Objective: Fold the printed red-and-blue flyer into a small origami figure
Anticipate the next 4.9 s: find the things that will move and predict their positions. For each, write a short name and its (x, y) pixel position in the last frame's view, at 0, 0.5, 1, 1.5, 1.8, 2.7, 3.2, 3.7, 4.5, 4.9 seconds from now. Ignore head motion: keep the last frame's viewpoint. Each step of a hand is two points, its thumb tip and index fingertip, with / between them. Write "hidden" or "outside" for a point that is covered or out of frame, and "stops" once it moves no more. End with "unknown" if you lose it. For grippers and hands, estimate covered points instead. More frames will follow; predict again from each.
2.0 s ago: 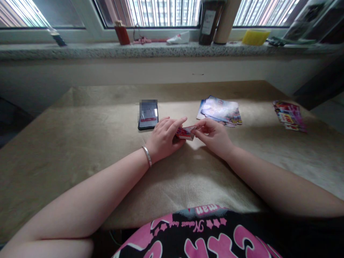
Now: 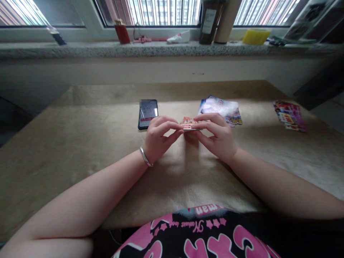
left hand: (183, 131)/(182, 130) (183, 132)/(183, 131) (182, 133)/(182, 132) (183, 132)/(181, 132) (182, 132)/(180, 133) (188, 135)/(185, 136) (187, 138)/(187, 138) (188, 138)/(187, 139) (187, 136)/(186, 137) (187, 135)/(184, 136)
right hand: (195, 132)/(190, 129) (196, 131)/(194, 132) (196, 131)/(195, 129) (196, 131)/(195, 129) (197, 129)/(195, 130) (192, 135)/(192, 136) (191, 138)/(191, 138) (194, 138)/(192, 139) (194, 135)/(192, 136) (196, 134)/(193, 135)

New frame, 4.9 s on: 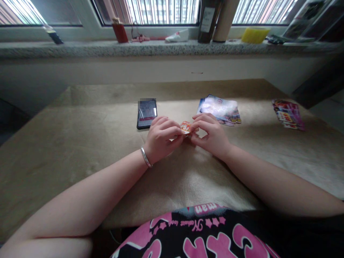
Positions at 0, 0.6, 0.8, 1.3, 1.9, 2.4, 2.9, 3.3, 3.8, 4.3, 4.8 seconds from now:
red-and-blue printed flyer: (186, 128) (186, 126) (186, 124) (184, 116) (184, 121) (184, 130) (182, 131) (181, 131) stops
left hand: (185, 135)/(183, 136) (185, 136)/(181, 133) (177, 130)/(178, 128) (175, 131)/(177, 132) (177, 135)/(182, 130) (175, 140)/(180, 130) (177, 140)/(174, 140) (180, 147)/(185, 146) (179, 149)/(186, 147) (184, 152)/(188, 147) (184, 150)/(189, 146)
right hand: (195, 133)/(191, 134) (196, 130)/(194, 132) (199, 127)/(197, 129) (195, 128)/(193, 129) (193, 130)/(189, 122) (196, 134)/(193, 136) (196, 138)/(193, 140) (196, 138)/(192, 141) (194, 137)/(191, 139) (192, 134)/(191, 136) (194, 128)/(193, 128)

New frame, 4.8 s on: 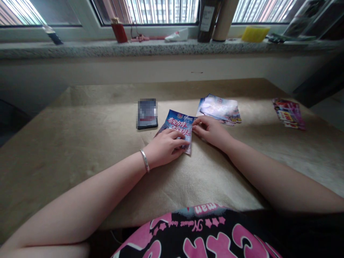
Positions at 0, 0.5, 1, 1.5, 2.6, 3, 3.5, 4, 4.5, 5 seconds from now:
left hand: (184, 150)/(189, 146) (183, 147)/(189, 145) (183, 149)/(190, 144) (183, 150)/(191, 144) (180, 141)/(182, 118) (180, 142)/(182, 118) (181, 141)/(185, 116) (184, 137)/(181, 124) (182, 136)/(183, 127) (183, 133)/(183, 123)
right hand: (194, 127)/(192, 128) (196, 123)/(194, 124) (195, 122)/(197, 122) (193, 125)/(198, 125) (189, 132)/(191, 126) (192, 128)/(194, 122) (190, 134)/(190, 133) (188, 138)/(186, 127) (190, 131)/(187, 129) (190, 133)/(190, 133)

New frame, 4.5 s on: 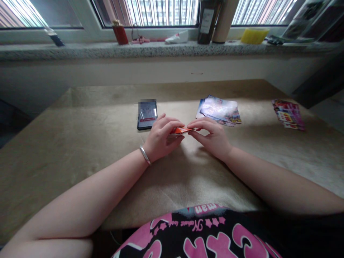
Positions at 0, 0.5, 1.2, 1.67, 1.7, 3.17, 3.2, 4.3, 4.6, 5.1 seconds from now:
red-and-blue printed flyer: (182, 131) (181, 129) (185, 124) (186, 125) (186, 125) (185, 128) stops
left hand: (183, 136)/(183, 128) (183, 134)/(183, 123) (180, 131)/(180, 131) (182, 133)/(181, 133) (182, 133)/(181, 133) (184, 134)/(181, 135) (184, 134)/(182, 135) (183, 135)/(180, 139) (183, 135)/(179, 139) (179, 132)/(177, 134)
right hand: (190, 132)/(187, 130) (191, 133)/(190, 133) (193, 131)/(192, 132) (191, 134)/(188, 133) (191, 134)/(189, 133) (188, 135)/(186, 136) (188, 135)/(186, 136) (196, 134)/(193, 135) (196, 133)/(195, 135) (195, 132)/(193, 133)

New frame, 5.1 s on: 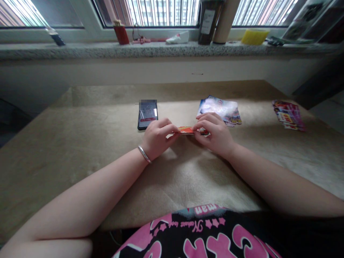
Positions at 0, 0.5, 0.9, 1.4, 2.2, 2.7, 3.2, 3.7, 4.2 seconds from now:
red-and-blue printed flyer: (185, 130) (185, 126) (183, 118) (182, 121) (182, 121) (182, 121) (185, 123) (188, 132) (186, 132)
left hand: (180, 132)/(178, 133) (173, 129)/(174, 128) (174, 126)/(173, 122) (171, 126)/(168, 119) (170, 125)/(164, 107) (172, 128)/(165, 110) (178, 136)/(182, 127) (181, 140)/(186, 138) (179, 139)/(182, 137)
right hand: (196, 132)/(194, 133) (199, 130)/(196, 129) (198, 131)/(196, 130) (194, 132)/(197, 133) (195, 127)/(196, 117) (196, 127)/(199, 120) (198, 125)/(198, 120) stops

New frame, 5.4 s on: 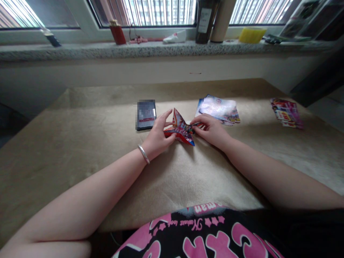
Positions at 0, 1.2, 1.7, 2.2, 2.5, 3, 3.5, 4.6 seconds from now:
left hand: (175, 135)/(173, 110) (177, 148)/(176, 112) (180, 143)/(181, 118) (181, 139)/(180, 123) (179, 134)/(174, 115) (176, 129)/(172, 124) (178, 137)/(177, 129) (180, 138)/(169, 109)
right hand: (194, 128)/(191, 127) (195, 127)/(194, 127) (192, 128)/(191, 129) (191, 129)/(189, 130) (191, 127)/(189, 126) (188, 135)/(189, 125) (189, 133)/(191, 126) (189, 129)/(192, 125)

